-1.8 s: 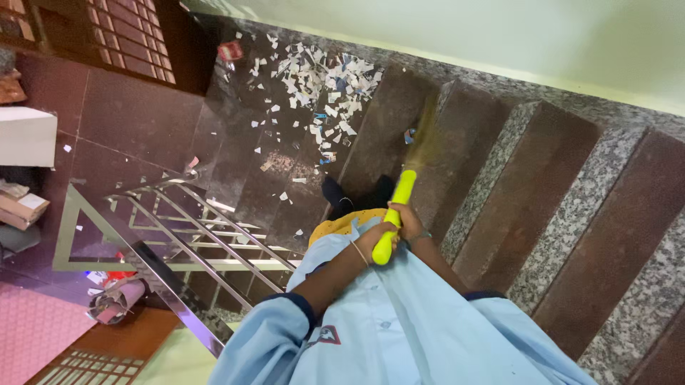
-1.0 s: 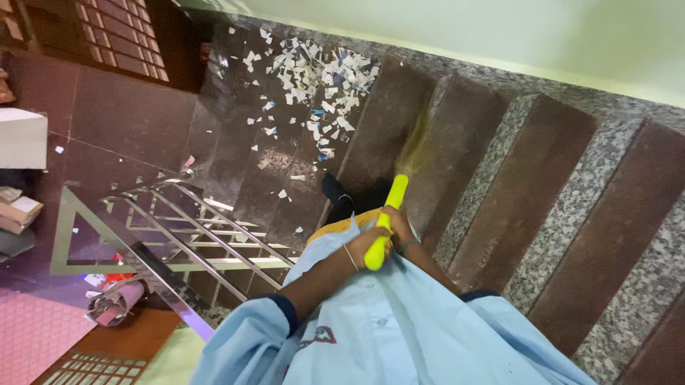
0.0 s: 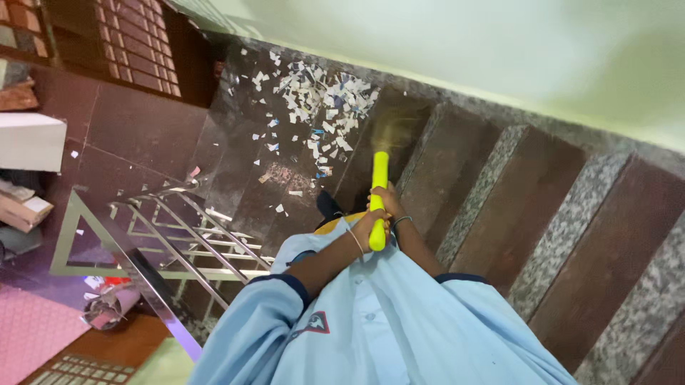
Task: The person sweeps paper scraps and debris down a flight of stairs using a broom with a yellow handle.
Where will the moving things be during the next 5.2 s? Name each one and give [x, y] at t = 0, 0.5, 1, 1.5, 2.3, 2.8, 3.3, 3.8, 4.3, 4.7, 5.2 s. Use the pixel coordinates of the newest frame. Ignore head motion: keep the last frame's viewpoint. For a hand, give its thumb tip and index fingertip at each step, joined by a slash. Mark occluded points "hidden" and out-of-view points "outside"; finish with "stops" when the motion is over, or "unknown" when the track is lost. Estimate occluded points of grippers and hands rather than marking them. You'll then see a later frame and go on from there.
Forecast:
grass broom with yellow handle: [381, 169] [407, 145] [381, 140] [353, 80] [346, 99] [366, 131] [385, 135] [412, 193] [388, 174] [365, 202] [382, 215]
left hand: [388, 215]/[386, 219] [432, 203]/[432, 206] [413, 159]/[412, 162] [395, 107]/[396, 110] [382, 88]/[383, 84] [393, 104]/[393, 98] [411, 94]/[412, 88] [425, 123]/[418, 123] [388, 117]/[388, 117] [394, 132]/[394, 134] [377, 161]/[379, 159]
right hand: [371, 186]/[374, 181] [407, 174]/[406, 170] [384, 150]/[383, 159] [365, 97]/[364, 101] [361, 98]/[364, 101] [374, 123]/[376, 124] [394, 124]/[401, 128] [413, 162]/[419, 161] [401, 154]/[402, 150] [398, 164]/[381, 170] [395, 192]/[398, 187]

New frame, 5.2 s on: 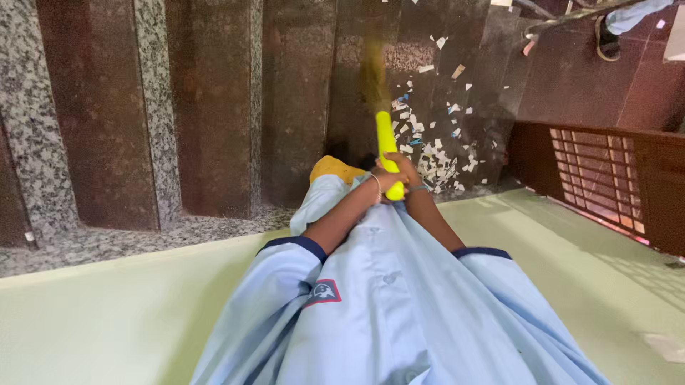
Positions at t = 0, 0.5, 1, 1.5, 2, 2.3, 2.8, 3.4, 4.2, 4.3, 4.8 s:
grass broom with yellow handle: [383, 122] [359, 75] [383, 73] outside outside [406, 49] [363, 27] [464, 17] [516, 25] [515, 25] outside
left hand: [409, 178]/[404, 177] [396, 170]/[382, 163] [392, 136]/[389, 134] [398, 96]/[395, 96] [401, 41]/[405, 48] [410, 127]/[407, 127] [406, 115]/[406, 117] [447, 108]/[442, 112] [466, 77]/[458, 78] [463, 66]/[456, 69] [449, 37]/[445, 38]
right hand: [381, 153]/[378, 157] [370, 139]/[370, 123] [372, 105]/[372, 99] [365, 65]/[376, 37] [362, 47]/[369, 25] [382, 98]/[394, 80] [376, 89]/[380, 67] [432, 71]/[447, 55] [473, 35]/[479, 40] [469, 36]/[481, 42] outside/[448, 9]

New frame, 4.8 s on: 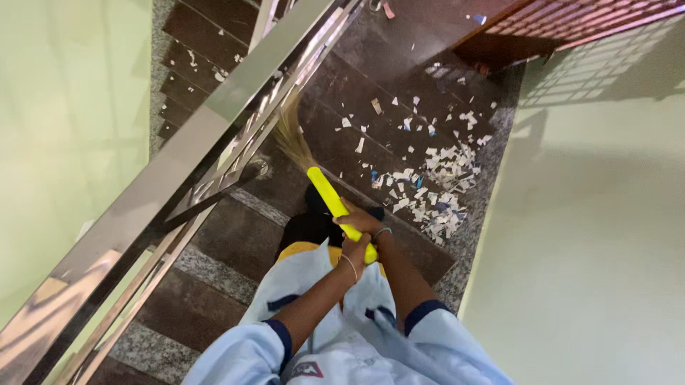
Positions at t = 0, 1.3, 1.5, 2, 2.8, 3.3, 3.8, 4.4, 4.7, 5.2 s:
grass broom with yellow handle: [319, 180] [351, 181] [381, 196] [310, 171] [466, 235] [514, 306] [485, 321] [403, 296] [417, 259] [405, 299]
left hand: [369, 235]/[367, 231] [368, 233]/[366, 232] [377, 261]/[375, 257] [357, 217]/[351, 218] [438, 286]/[433, 287] [492, 357]/[473, 347] [453, 347]/[440, 343] [362, 280]/[357, 277] [363, 246]/[360, 241] [350, 270]/[347, 268]
right hand: [336, 224]/[341, 202] [342, 204]/[346, 196] [360, 229]/[373, 220] [325, 199]/[332, 184] [444, 255]/[439, 255] [504, 305]/[486, 298] [468, 312]/[455, 300] [388, 284]/[382, 273] [402, 249]/[402, 247] [393, 284]/[389, 281]

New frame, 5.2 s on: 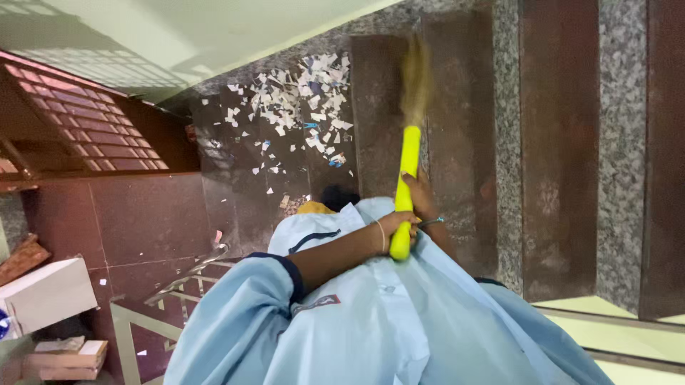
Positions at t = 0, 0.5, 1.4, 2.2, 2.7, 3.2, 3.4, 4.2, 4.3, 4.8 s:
grass broom with yellow handle: [410, 148] [388, 149] [371, 105] [379, 126] [368, 127] [403, 162] [381, 180] [385, 209] [364, 194] [401, 137]
left hand: [416, 220]/[417, 221] [432, 230]/[434, 232] [421, 193]/[425, 196] [419, 217]/[421, 218] [390, 182]/[387, 182] [409, 228]/[406, 231] [410, 232]/[407, 235] [408, 254]/[405, 257] [391, 244]/[387, 248] [385, 224]/[387, 228]
right hand: [403, 173]/[404, 172] [399, 183]/[403, 167] [381, 142]/[387, 127] [386, 166]/[394, 148] [363, 155]/[372, 145] [393, 190]/[400, 184] [381, 204]/[381, 203] [374, 228]/[375, 232] [359, 218]/[361, 206] [377, 177]/[406, 156]

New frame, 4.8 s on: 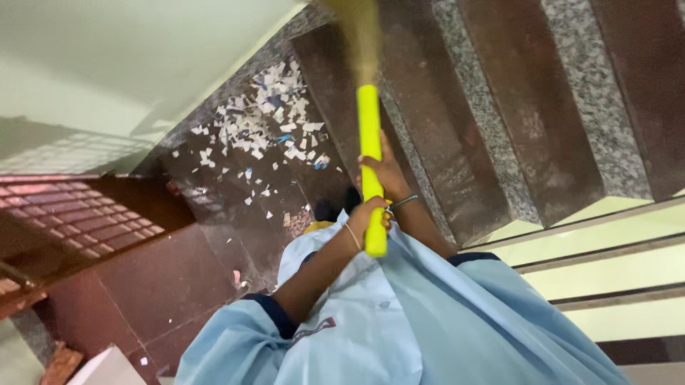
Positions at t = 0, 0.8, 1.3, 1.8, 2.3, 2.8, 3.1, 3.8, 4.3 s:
grass broom with yellow handle: [369, 115] [404, 145] [411, 63] [342, 78] [359, 92] [295, 112] [343, 99] [322, 129] [406, 209]
left hand: [385, 203]/[388, 205] [382, 198]/[382, 204] [413, 160]/[413, 165] [393, 131]/[396, 139] [384, 141]/[385, 147] [359, 158]/[361, 166] [379, 164]/[379, 174] [371, 188]/[373, 195] [385, 218]/[383, 228]
right hand: [361, 161]/[381, 131] [381, 161]/[379, 164] [400, 113]/[417, 88] [355, 114]/[355, 87] [356, 123]/[359, 110] [315, 143]/[312, 118] [349, 137]/[353, 115] [334, 157]/[339, 138] [398, 211]/[386, 210]

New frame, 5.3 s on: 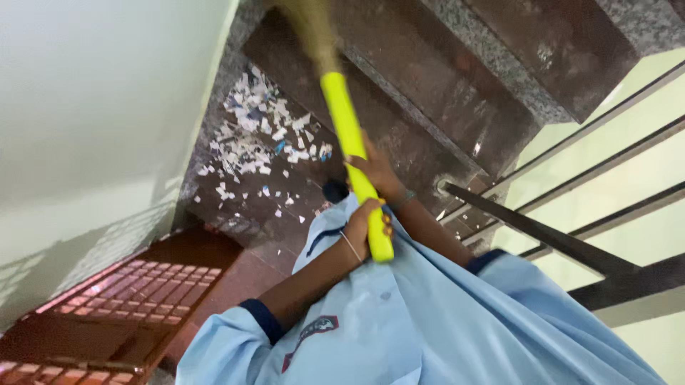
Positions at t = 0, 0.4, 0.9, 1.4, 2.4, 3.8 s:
grass broom with yellow handle: [340, 107] [430, 159] [369, 111] [346, 55] [325, 87] [304, 190]
pile of paper scraps: [255, 130] [255, 130] [255, 130] [255, 130] [255, 130] [226, 216]
left hand: [379, 202]/[383, 205] [381, 208]/[381, 218] [347, 172]/[355, 179] [383, 154]/[390, 159] [380, 137]/[385, 138] [364, 197]/[369, 193]
right hand: [349, 160]/[355, 135] [393, 175]/[399, 175] [344, 146]/[349, 149] [351, 118]/[355, 115] [342, 118]/[345, 118] [329, 199]/[331, 196]

